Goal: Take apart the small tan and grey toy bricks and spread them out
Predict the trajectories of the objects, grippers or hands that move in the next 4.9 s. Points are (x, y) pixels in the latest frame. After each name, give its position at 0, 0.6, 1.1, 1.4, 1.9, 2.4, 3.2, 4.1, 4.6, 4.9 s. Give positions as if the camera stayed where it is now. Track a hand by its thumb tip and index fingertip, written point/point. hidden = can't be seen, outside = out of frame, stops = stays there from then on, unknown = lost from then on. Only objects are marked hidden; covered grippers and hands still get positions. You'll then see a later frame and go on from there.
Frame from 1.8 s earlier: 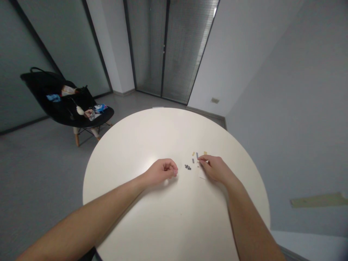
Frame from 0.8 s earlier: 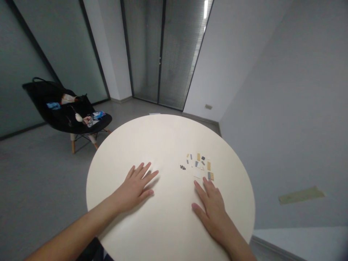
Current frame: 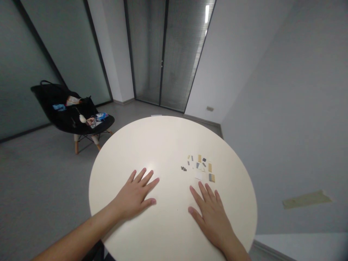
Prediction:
pile of small tan and grey toy bricks: (200, 167) (200, 167) (200, 167) (200, 167) (200, 167) (200, 167) (185, 162) (155, 156) (155, 152) (153, 155)

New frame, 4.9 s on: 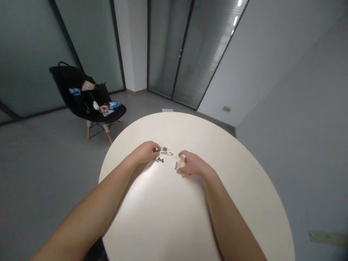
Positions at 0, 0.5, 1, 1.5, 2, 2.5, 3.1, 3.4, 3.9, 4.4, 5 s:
tan toy plate: hidden (177, 177) (180, 160) (183, 164) (180, 167) stops
tan toy plate: hidden (176, 154) (176, 154) (176, 154) (176, 154) (176, 153) (180, 147) (178, 150) (176, 149) stops
left hand: (159, 153)/(160, 152) (161, 150)/(163, 151) (162, 156)/(168, 155) (160, 154)/(161, 152) (159, 153)/(160, 154) (161, 154)/(161, 155) (162, 153)/(162, 153) (164, 151)/(168, 147) (161, 150)/(166, 148) (166, 154)/(173, 150) (161, 149)/(166, 145)
right hand: (179, 171)/(179, 156) (176, 164)/(176, 160) (179, 162)/(181, 160) (184, 166)/(185, 164) (181, 173)/(185, 168) (176, 157)/(177, 146) (181, 149)/(183, 145) (181, 150)/(181, 147) (181, 152)/(177, 151) (175, 152)/(172, 147) (182, 150)/(179, 143)

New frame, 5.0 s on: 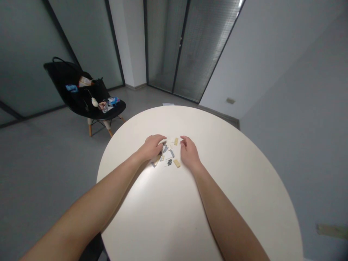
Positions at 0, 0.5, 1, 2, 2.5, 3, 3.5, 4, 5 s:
pile of small tan and grey toy bricks: (167, 155) (167, 155) (167, 156) (168, 157) (180, 154) (176, 150) (167, 152) (166, 151) (178, 151)
tan toy plate: (176, 141) (176, 141) (176, 141) (174, 152) hidden hidden hidden hidden hidden
left hand: (162, 143)/(167, 139) (163, 143)/(165, 140) (166, 149)/(168, 149) (161, 172)/(167, 146) (185, 162)/(185, 148) (175, 147)/(175, 143) (167, 148)/(165, 146) (157, 154)/(159, 149) (178, 165)/(179, 139)
right hand: (183, 145)/(180, 138) (181, 146)/(178, 142) (171, 152)/(171, 146) (178, 146)/(172, 142) (193, 138)/(188, 136) (180, 146)/(180, 137) (176, 149)/(174, 147) (164, 161)/(167, 140) (184, 144)/(180, 145)

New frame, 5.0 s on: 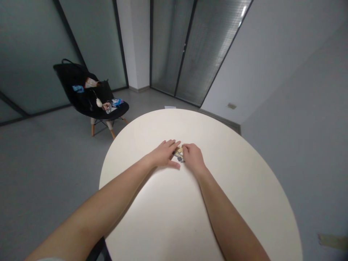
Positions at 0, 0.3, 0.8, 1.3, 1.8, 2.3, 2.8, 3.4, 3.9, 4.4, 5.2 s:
pile of small tan and grey toy bricks: (179, 154) (177, 151) (174, 148) (176, 151) (175, 159) (171, 161) (172, 162) (169, 158) (178, 156) (170, 155) hidden
left hand: (179, 168)/(180, 142) (179, 161)/(181, 148) (172, 150)/(179, 148) (178, 159)/(180, 156) (180, 174)/(177, 169) (165, 172)/(173, 152) (176, 147)/(175, 137) (174, 140)/(172, 144) (164, 153)/(165, 149) (163, 169)/(170, 145) (175, 152)/(175, 143)
right hand: (185, 147)/(181, 148) (188, 143)/(184, 142) (181, 151)/(175, 144) (185, 145)/(180, 141) (181, 148)/(174, 142) (176, 148)/(172, 145) (175, 148)/(173, 142) (165, 166)/(164, 156) (183, 149)/(183, 149) (182, 146)/(180, 142) (191, 146)/(188, 141)

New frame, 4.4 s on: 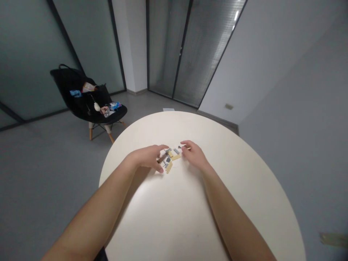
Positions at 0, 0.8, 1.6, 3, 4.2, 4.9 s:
pile of small tan and grey toy bricks: (169, 158) hidden (158, 147) stops
left hand: (162, 173)/(169, 147) (174, 155)/(174, 145) (180, 176)/(182, 161) unknown
right hand: (181, 149)/(179, 144) (190, 148)/(187, 143) (216, 194)/(215, 176) unknown

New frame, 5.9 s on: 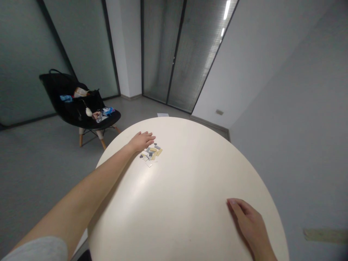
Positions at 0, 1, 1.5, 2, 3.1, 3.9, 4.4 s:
pile of small tan and grey toy bricks: (151, 154) (152, 159) (152, 159) (152, 159) (153, 158) (158, 163) (160, 166)
left hand: (154, 141)/(156, 138) (153, 138)/(155, 135) (158, 142)/(160, 141) (134, 142)/(143, 138) (122, 140)/(134, 138) (134, 146)/(140, 145) (139, 147)/(142, 146)
right hand: (230, 200)/(228, 203) (231, 201)/(229, 203) (230, 201)/(228, 203) (223, 185)/(216, 187) (159, 128)/(151, 131) (161, 140)/(157, 140) (170, 144)/(167, 144)

